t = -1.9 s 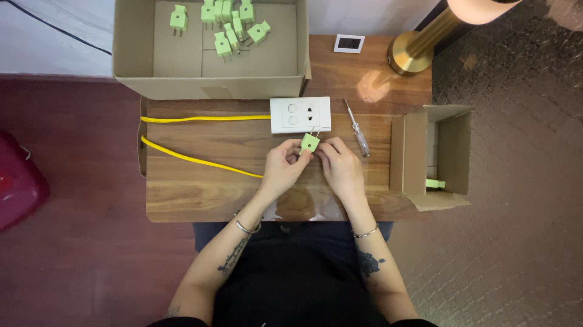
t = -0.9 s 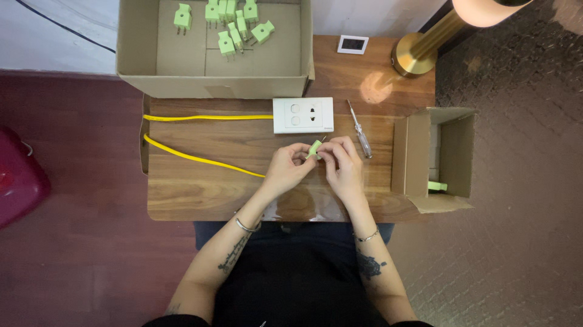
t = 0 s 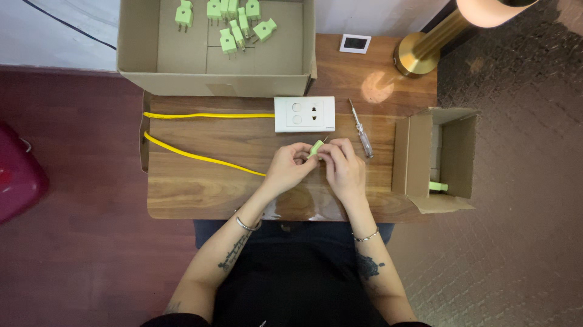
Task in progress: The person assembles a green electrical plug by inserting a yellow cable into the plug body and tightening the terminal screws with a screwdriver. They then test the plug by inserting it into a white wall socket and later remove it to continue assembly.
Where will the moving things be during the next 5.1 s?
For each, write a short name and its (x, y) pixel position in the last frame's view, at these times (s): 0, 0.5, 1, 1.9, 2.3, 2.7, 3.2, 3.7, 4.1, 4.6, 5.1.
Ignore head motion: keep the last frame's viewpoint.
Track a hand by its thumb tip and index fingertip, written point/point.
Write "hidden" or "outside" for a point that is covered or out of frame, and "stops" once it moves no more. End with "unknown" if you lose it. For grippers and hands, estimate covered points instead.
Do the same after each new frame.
clear-handled screwdriver: (362, 132) (361, 130) (362, 144) (345, 169) stops
right hand: (321, 152)/(320, 153) (358, 142)/(370, 136) (366, 156)/(372, 152) (348, 181)/(351, 172) (346, 174)/(351, 165) (346, 172)/(350, 167) (347, 172)/(351, 164) (350, 170)/(352, 159) (349, 174)/(352, 166) (347, 171)/(352, 172) (345, 172)/(350, 173)

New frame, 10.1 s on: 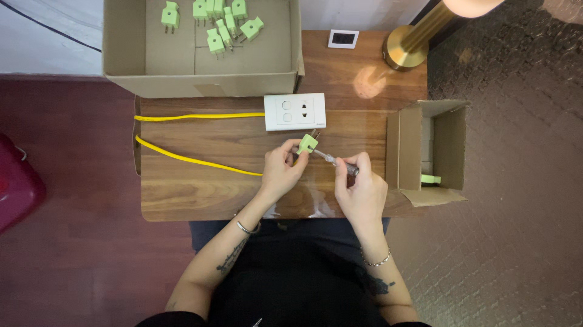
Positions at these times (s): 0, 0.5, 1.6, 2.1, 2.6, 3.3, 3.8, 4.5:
green electrical plug: (308, 144) (307, 143) (306, 143) (307, 142) (308, 143) (310, 147) (310, 133) (313, 103)
clear-handled screwdriver: (334, 161) (335, 160) (336, 161) (357, 140) (349, 132) stops
yellow cable: (198, 162) (197, 162) (197, 162) (198, 162) (198, 162) (198, 162) (210, 157) (222, 121)
left hand: (305, 154)/(307, 146) (304, 154)/(306, 144) (303, 154)/(304, 144) (303, 154)/(305, 145) (304, 154)/(305, 145) (306, 157)/(306, 148) (300, 158)/(302, 145) (290, 125)/(280, 107)
right hand: (340, 163)/(347, 166) (336, 166)/(342, 162) (339, 163)/(344, 162) (358, 144)/(368, 147) (347, 143)/(355, 140) (320, 158)/(322, 143) (309, 141)/(301, 135) (305, 110)/(305, 101)

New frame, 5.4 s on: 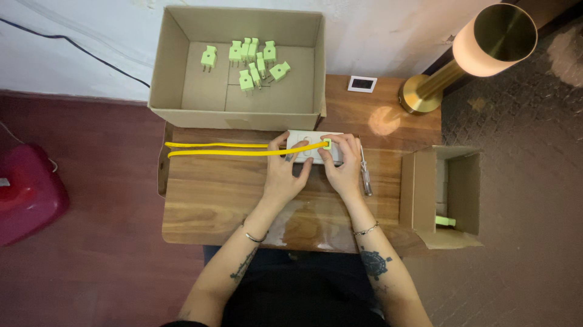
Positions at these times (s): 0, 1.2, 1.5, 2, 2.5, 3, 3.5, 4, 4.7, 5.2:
left hand: (311, 159)/(307, 142) (310, 159)/(307, 144) (310, 160)/(308, 145) (309, 159)/(308, 143) (309, 158)/(307, 143) (310, 160)/(305, 144) (303, 150)/(291, 146) (306, 150)/(291, 148) (302, 151)/(291, 147) (303, 150)/(295, 143)

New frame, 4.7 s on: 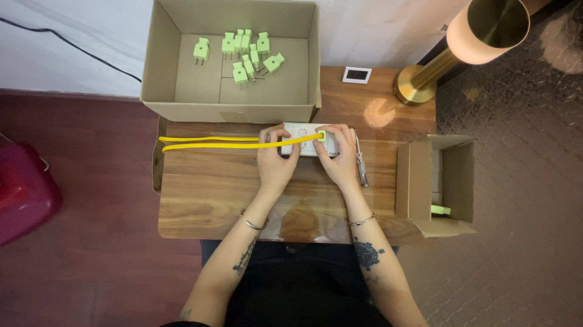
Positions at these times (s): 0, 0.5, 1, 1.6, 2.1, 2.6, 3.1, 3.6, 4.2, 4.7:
left hand: (297, 143)/(286, 139) (299, 141)/(290, 134) (308, 150)/(301, 130) stops

